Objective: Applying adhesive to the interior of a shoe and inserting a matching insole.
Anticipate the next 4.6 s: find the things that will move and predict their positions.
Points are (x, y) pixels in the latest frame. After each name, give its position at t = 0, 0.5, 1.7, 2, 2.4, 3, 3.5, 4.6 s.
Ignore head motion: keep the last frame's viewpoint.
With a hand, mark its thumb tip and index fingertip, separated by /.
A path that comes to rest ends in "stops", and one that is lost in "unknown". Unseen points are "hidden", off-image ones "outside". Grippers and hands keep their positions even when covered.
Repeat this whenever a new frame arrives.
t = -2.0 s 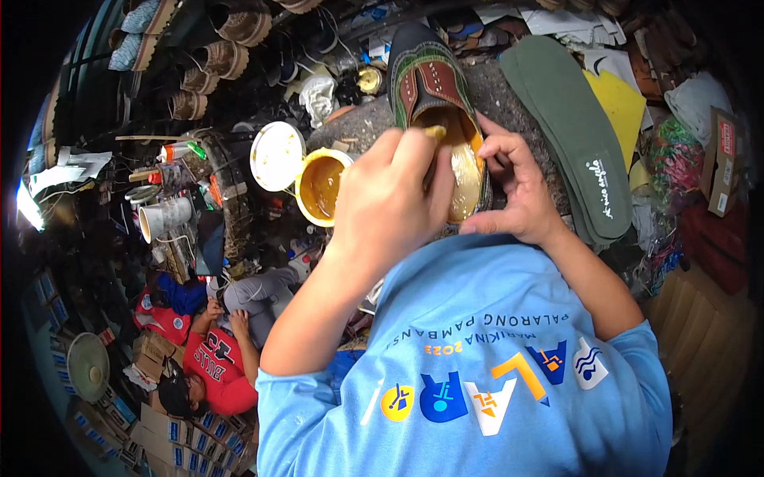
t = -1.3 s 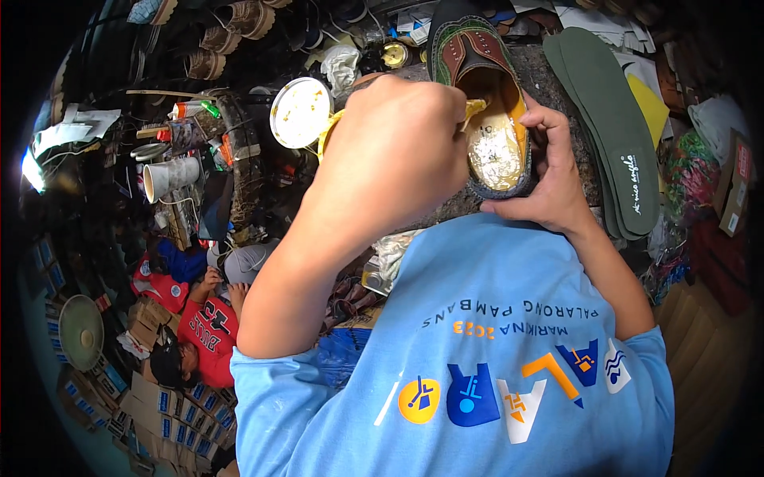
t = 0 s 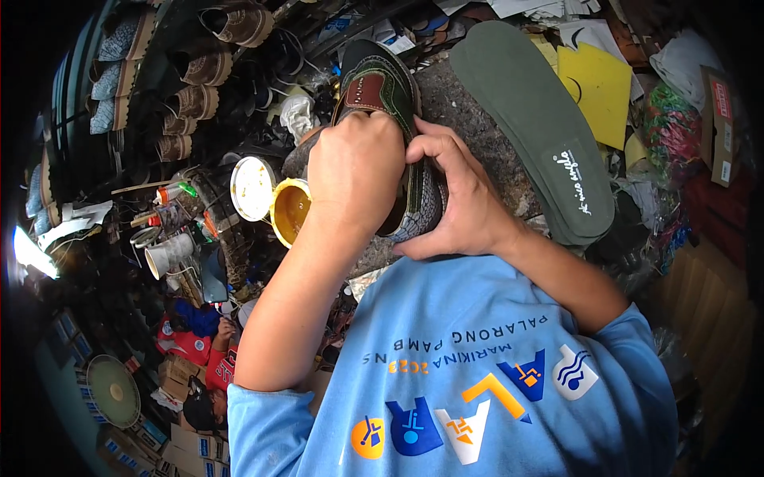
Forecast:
green, brown and black brogue shoe: (388, 119) (385, 118) (378, 134) (378, 138) (382, 128) (384, 134) (383, 135) (401, 136)
yellow-handled glue brush: hidden hidden hidden (362, 161) (367, 172) (376, 193) (384, 209) (290, 214)
left hand: (372, 150)/(370, 145) (368, 141)/(365, 135) (370, 195)/(356, 183) (369, 209)/(347, 204) (372, 175)/(363, 162) (373, 176)/(360, 171) (385, 233)/(380, 213) (261, 264)/(262, 255)
right hand: (404, 238)/(404, 151) (401, 236)/(403, 152) (401, 249)/(400, 171) (401, 251)/(400, 170) (402, 249)/(402, 172) (405, 249)/(410, 166) (407, 251)/(415, 169) (563, 194)/(589, 141)

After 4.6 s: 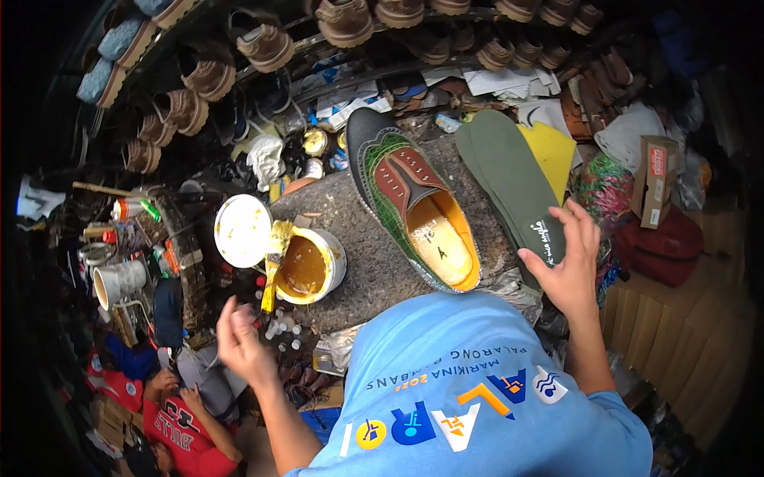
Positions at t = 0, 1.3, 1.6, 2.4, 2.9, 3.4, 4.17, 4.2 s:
green, brown and black brogue shoe: (408, 200) (408, 200) (408, 200) (463, 233) (471, 249) (453, 232) (428, 210) (427, 205)
green insole with white logo: (516, 191) (321, 46) (130, 250) (327, 129) (356, 154) (383, 170) (381, 177) (388, 183)
left hand: (235, 310)/(232, 300) (320, 269)/(280, 83) (117, 324)/(123, 205) (386, 252)/(390, 230) (413, 269)/(412, 254) (429, 273)/(419, 265) (380, 236)/(376, 213) (381, 245)/(381, 226)
right hand: (532, 251)/(557, 211) (520, 263)/(548, 211) (516, 261)/(543, 226) (462, 300)/(480, 253) (461, 301)/(480, 260) (471, 306)/(470, 298) (411, 297)/(409, 287) (410, 298)/(407, 287)

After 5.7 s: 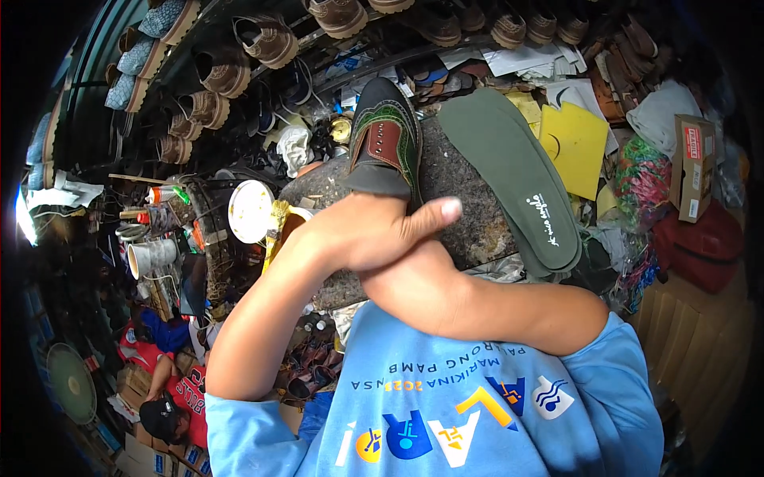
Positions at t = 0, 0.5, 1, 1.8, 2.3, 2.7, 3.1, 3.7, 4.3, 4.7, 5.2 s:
green, brown and black brogue shoe: (387, 161) (385, 159) (386, 155) (384, 158) (385, 160) (386, 159) (383, 155) (384, 153) (392, 161) (386, 171) (394, 175)
green insole with white logo: (380, 182) (373, 167) hidden hidden hidden hidden hidden hidden hidden (385, 213) (391, 218)
left hand: (451, 210)/(398, 224) (386, 218)/(378, 220) (400, 195)/(391, 189) (401, 150)/(394, 136) (400, 140)/(393, 122) (406, 137)/(394, 118) (399, 137)/(387, 120) (404, 141)/(390, 123) (409, 166)/(399, 148) (328, 265)/(348, 239) (394, 282)/(392, 284)
right hand: (375, 277)/(369, 263) (388, 275)/(383, 261) (391, 268)/(387, 258) (390, 258)/(389, 253) (392, 265)/(391, 258) (387, 262)/(388, 259) (387, 261)/(390, 263) (383, 257)/(387, 257) (390, 262)/(387, 255) (425, 246)/(426, 240) (430, 244)/(436, 244)

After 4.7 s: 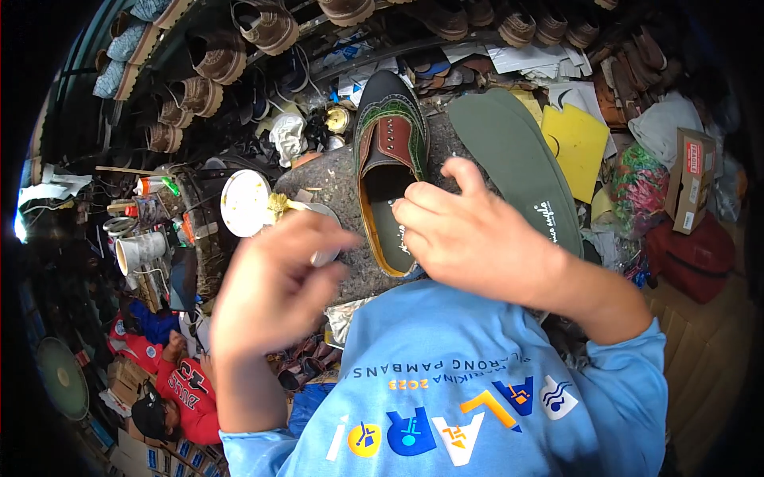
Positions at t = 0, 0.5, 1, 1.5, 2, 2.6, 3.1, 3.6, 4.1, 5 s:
green insole with white logo: (389, 215) (392, 218) (388, 215) (394, 218) (394, 218) hidden hidden (405, 214) (393, 209) hidden
left hand: (331, 270)/(352, 243) (394, 285)/(392, 285) (374, 287)/(383, 274) (300, 270)/(298, 253) (340, 283)/(341, 259) (403, 278)/(400, 272) (395, 278)/(389, 277) (389, 282)/(384, 281) (351, 255)/(371, 226) (372, 201)/(371, 202)
right hand: (429, 250)/(431, 244) (431, 246)/(438, 246) (426, 256)/(435, 254) (467, 264)/(467, 244) (420, 254)/(399, 231) (427, 225)/(429, 218) (421, 234)/(425, 227) (439, 296)/(443, 287) (413, 286)/(417, 283) (394, 265)/(395, 261)

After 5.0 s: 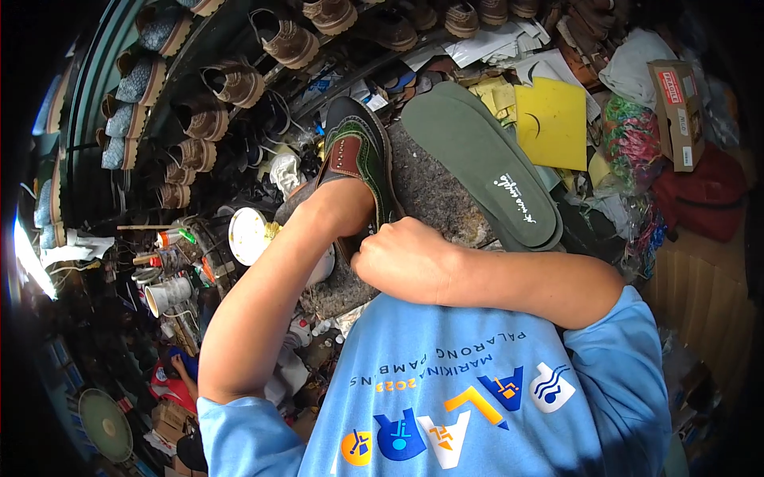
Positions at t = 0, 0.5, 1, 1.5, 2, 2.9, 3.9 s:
green, brown and black brogue shoe: (358, 176) (360, 180) (359, 180) (360, 187) (370, 188) (363, 180) (360, 178)
yellow-handled glue brush: (272, 231) (272, 231) (272, 231) (272, 231) (272, 231) (272, 231) (266, 261)
green insole with white logo: hidden hidden hidden (369, 230) (385, 230) (376, 217) (367, 211)
left hand: (355, 216)/(357, 218) (358, 238)/(356, 239) (366, 227)/(364, 231) (324, 289)/(345, 254) (390, 297)/(390, 295) (379, 281)/(380, 272) (261, 289)/(248, 273)
right hand: (380, 268)/(382, 266) (393, 268)/(395, 266) (395, 265)/(389, 261) (407, 229)/(415, 224) (420, 226)/(423, 220) (418, 255)/(420, 248) (386, 267)/(390, 259)

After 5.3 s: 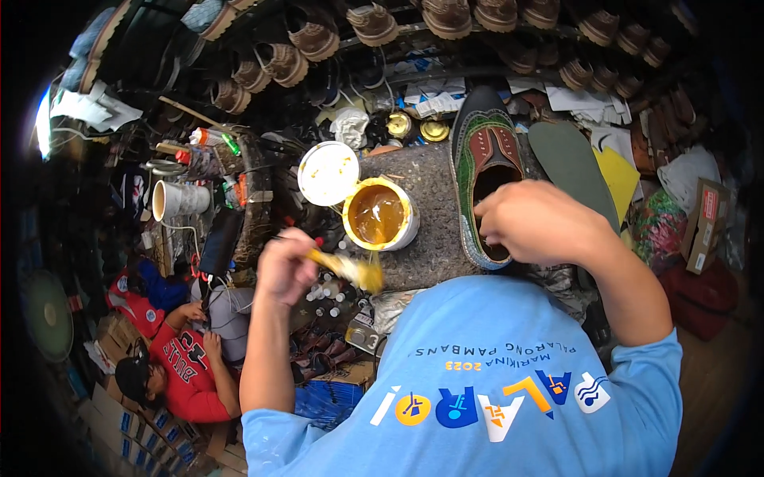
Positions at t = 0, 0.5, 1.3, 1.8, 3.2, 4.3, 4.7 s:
yellow-handled glue brush: (334, 264) (207, 223) (376, 259) (493, 225) (486, 204) (479, 203) (500, 233)
green insole with white logo: (488, 227) (493, 215) (494, 220) (493, 215) (500, 212) (501, 213) (495, 205)
left hand: (292, 230)/(301, 241) (161, 234)/(174, 226) (289, 316)/(306, 267) (494, 233)/(497, 230) (485, 233)/(491, 220) (478, 228)/(482, 226) (501, 245)/(504, 242)
right hand: (511, 241)/(504, 236) (508, 162)/(501, 150) (506, 165)/(491, 161) (503, 162)/(485, 161) (500, 161)/(481, 161) (503, 161)/(481, 160) (506, 168)/(486, 162)

